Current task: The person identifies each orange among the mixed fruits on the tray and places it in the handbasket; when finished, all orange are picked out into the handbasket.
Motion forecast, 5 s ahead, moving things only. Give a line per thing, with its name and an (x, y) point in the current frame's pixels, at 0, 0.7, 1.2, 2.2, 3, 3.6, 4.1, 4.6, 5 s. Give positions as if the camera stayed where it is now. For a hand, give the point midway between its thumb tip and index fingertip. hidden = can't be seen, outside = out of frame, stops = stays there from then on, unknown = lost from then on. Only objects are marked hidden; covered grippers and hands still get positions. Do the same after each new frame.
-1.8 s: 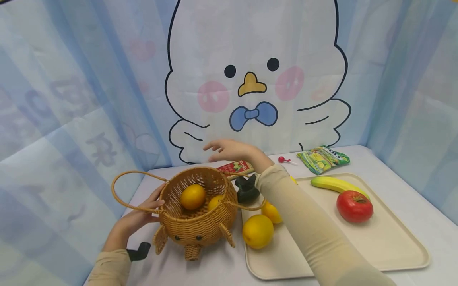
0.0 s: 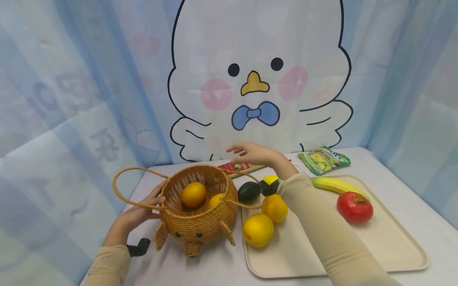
right hand: (230, 156) (240, 158) (245, 161) (259, 175) (266, 188) (270, 194) (269, 202) stops

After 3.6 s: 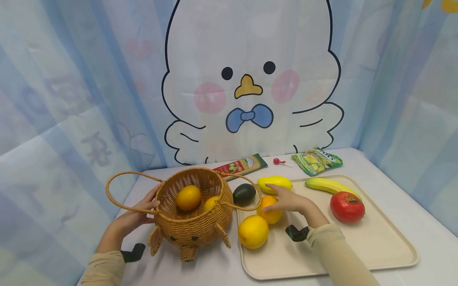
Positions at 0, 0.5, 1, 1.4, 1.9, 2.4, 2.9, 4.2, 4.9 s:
orange: (269, 210) (269, 210) (269, 211) (269, 211) (270, 211) (274, 204) (276, 194) (271, 174) (260, 170)
right hand: (265, 195) (263, 204) (264, 206) (265, 207) (265, 206) (270, 199) (271, 190) (266, 173) (255, 169)

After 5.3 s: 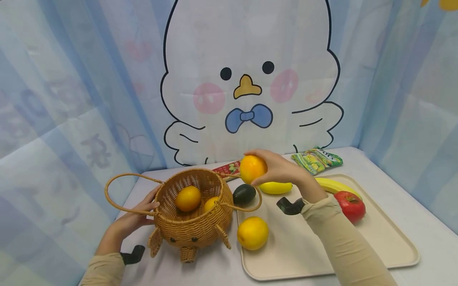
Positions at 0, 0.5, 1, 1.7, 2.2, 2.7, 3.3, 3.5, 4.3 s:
orange: (253, 169) (247, 169) (243, 170) (239, 171) (234, 172) (229, 172) (220, 174) (217, 174) (213, 176)
right hand: (249, 169) (243, 168) (240, 169) (235, 170) (230, 171) (226, 171) (218, 173) (214, 174) (210, 175)

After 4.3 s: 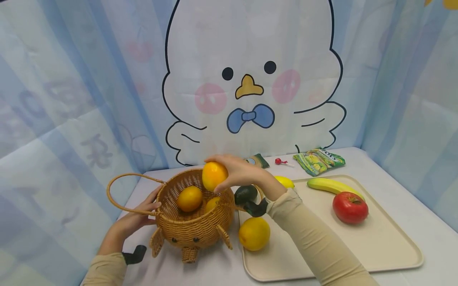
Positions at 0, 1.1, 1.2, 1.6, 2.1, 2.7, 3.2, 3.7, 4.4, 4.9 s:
orange: (215, 176) (210, 178) (210, 178) (209, 178) (207, 178) (202, 179) (201, 181) (198, 179) (195, 182) (196, 184)
right hand: (212, 176) (208, 177) (208, 177) (207, 177) (204, 176) (199, 178) (196, 179) (193, 177) (191, 180) (190, 181)

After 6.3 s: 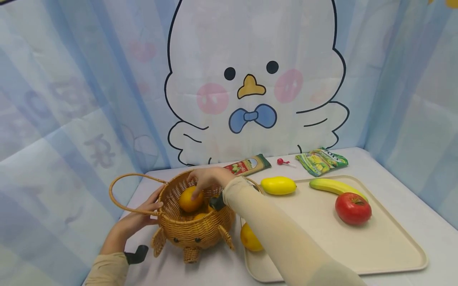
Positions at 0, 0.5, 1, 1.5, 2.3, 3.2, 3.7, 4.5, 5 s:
right hand: (190, 189) (188, 187) (182, 182) (182, 181) (184, 181) (186, 178) (189, 176) (195, 171) (200, 170)

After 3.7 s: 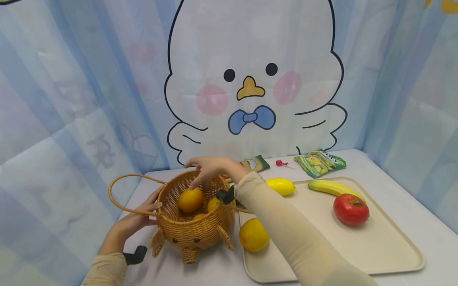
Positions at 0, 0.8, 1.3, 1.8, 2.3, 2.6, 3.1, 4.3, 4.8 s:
right hand: (188, 176) (194, 172) (200, 170) (205, 168) (212, 168) (215, 168) (221, 167) (232, 167) (233, 172)

